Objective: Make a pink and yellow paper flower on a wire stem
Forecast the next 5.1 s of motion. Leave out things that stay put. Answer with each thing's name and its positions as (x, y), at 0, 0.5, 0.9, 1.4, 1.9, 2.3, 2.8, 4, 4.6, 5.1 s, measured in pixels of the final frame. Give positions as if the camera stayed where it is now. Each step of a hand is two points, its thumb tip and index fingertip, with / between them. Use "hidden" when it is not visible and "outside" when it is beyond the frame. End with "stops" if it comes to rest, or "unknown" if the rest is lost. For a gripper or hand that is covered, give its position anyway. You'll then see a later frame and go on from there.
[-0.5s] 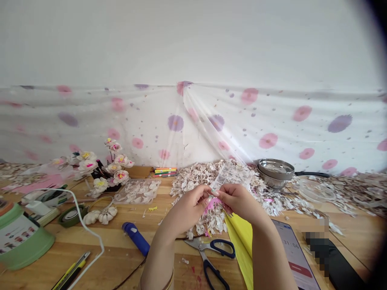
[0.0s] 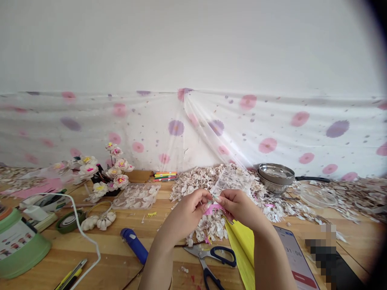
pink fringed paper strip: (214, 208) (212, 204) (212, 206) (212, 211) (216, 212) (219, 207) (222, 207) (222, 217) (218, 211) (220, 214)
left hand: (207, 204)/(212, 201) (205, 201)/(209, 200) (202, 203)/(207, 201) (206, 208)/(211, 205) (216, 207)/(216, 205) (214, 203)/(216, 199) (215, 206)/(213, 202) (222, 207)/(222, 202) (217, 204)/(215, 210) (218, 207)/(216, 213)
right hand: (211, 195)/(225, 210) (216, 198)/(223, 209) (217, 199)/(223, 212) (210, 204)/(216, 215) (217, 205)/(220, 216) (220, 198)/(221, 214) (225, 200)/(227, 211) (223, 216)/(226, 225) (219, 211)/(216, 217) (218, 214)/(216, 219)

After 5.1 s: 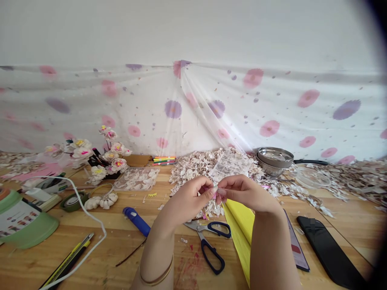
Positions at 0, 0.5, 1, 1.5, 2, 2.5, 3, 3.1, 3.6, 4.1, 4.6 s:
pink fringed paper strip: (218, 194) (215, 196) (217, 201) (225, 185) (215, 173) (226, 178) (213, 236) (212, 242) (216, 261) (205, 237) (203, 227)
left hand: (216, 188)/(213, 194) (217, 190)/(214, 197) (221, 194)/(219, 202) (218, 194)/(214, 199) (247, 174)/(261, 175) (234, 191)/(230, 175) (216, 252)/(211, 258) (214, 256)/(208, 262) (213, 261)/(213, 260) (209, 243)/(207, 240) (210, 231)/(208, 236)
right hand: (215, 194)/(213, 199) (215, 199)/(216, 201) (219, 200)/(215, 207) (225, 183)/(222, 184) (215, 169)/(212, 168) (227, 173)/(221, 171) (222, 219)/(213, 211) (226, 225)/(216, 227) (218, 259)/(221, 266) (211, 246)/(213, 250) (215, 233)/(216, 240)

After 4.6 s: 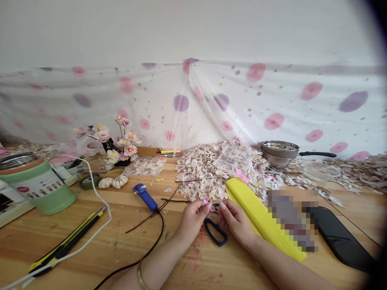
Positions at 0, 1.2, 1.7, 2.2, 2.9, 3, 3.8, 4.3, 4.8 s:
pink fringed paper strip: (207, 201) (210, 202) (212, 204) (213, 206) (212, 205) (212, 206) (213, 207) (215, 209) (211, 205)
left hand: (214, 202)/(211, 211) (212, 206)/(213, 211) (214, 207)/(216, 212) (214, 205)/(215, 216) (215, 208)/(216, 215) (215, 209)/(216, 216) (215, 210)/(215, 220) (215, 213)/(216, 220) (212, 209)/(213, 213)

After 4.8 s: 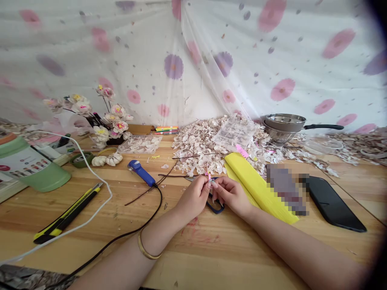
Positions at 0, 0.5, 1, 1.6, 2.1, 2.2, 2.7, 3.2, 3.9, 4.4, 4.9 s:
pink fringed paper strip: hidden hidden hidden hidden hidden hidden hidden hidden hidden (186, 157) (195, 162)
left hand: (210, 182)/(211, 187) (212, 183)/(213, 188) (210, 181)/(212, 185) (213, 183)/(215, 188) (213, 183)/(215, 188) (212, 183)/(215, 187) (210, 177)/(210, 190) (211, 181)/(216, 182) (209, 180)/(211, 183) (181, 161)/(184, 162) (187, 165)/(192, 166)
right hand: (213, 183)/(214, 190) (211, 180)/(217, 193) (215, 180)/(214, 191) (212, 180)/(218, 194) (214, 179)/(219, 198) (216, 177)/(220, 197) (213, 183)/(216, 187) (213, 184)/(212, 191) (212, 185)/(212, 187) (214, 180)/(212, 178) (208, 179)/(208, 174)

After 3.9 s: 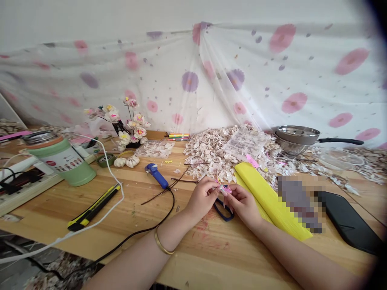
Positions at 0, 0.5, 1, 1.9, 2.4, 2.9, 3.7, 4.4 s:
pink fringed paper strip: (225, 189) (226, 186) (223, 187) (235, 182) (243, 179) (314, 131) (295, 126) (310, 120)
pink fringed paper strip: hidden (200, 164) (207, 169) hidden hidden hidden hidden hidden
left hand: (220, 187)/(222, 190) (195, 168)/(198, 168) (200, 171)/(205, 172) (207, 183)/(212, 179) (216, 174)/(221, 175) (242, 109)/(230, 110) (301, 118)/(291, 122) (298, 121)/(312, 115)
right hand: (224, 192)/(223, 194) (224, 188)/(222, 186) (219, 186)/(219, 182) (233, 179)/(234, 182) (243, 178)/(242, 181) (306, 142)/(313, 142) (290, 136)/(302, 131) (298, 131)/(312, 128)

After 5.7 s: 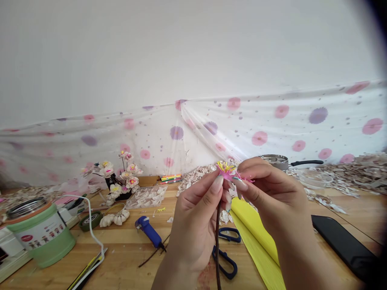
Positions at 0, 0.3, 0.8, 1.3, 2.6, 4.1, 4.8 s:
pink fringed paper strip: (236, 177) (237, 176) (240, 179) (243, 183) (155, 223) (123, 256) (138, 261)
pink fringed paper strip: hidden hidden hidden hidden (181, 230) (177, 254) (177, 254)
brown wire stem with yellow paper tip: (217, 234) (224, 234) (224, 238) (225, 239) outside outside (127, 279)
blue hot glue gun: (149, 231) (149, 231) (149, 231) (149, 231) (149, 231) (143, 224) (156, 276)
left hand: (230, 179)/(233, 179) (233, 181)/(237, 184) (233, 182)/(241, 195) (229, 183)/(240, 198) (155, 229)/(158, 218) (122, 265)/(107, 277) (136, 269)/(126, 275)
right hand: (234, 182)/(238, 183) (234, 181)/(239, 181) (237, 181)/(243, 183) (239, 184)/(246, 186) (180, 235)/(184, 249) (140, 233)/(146, 228) (155, 286)/(159, 288)

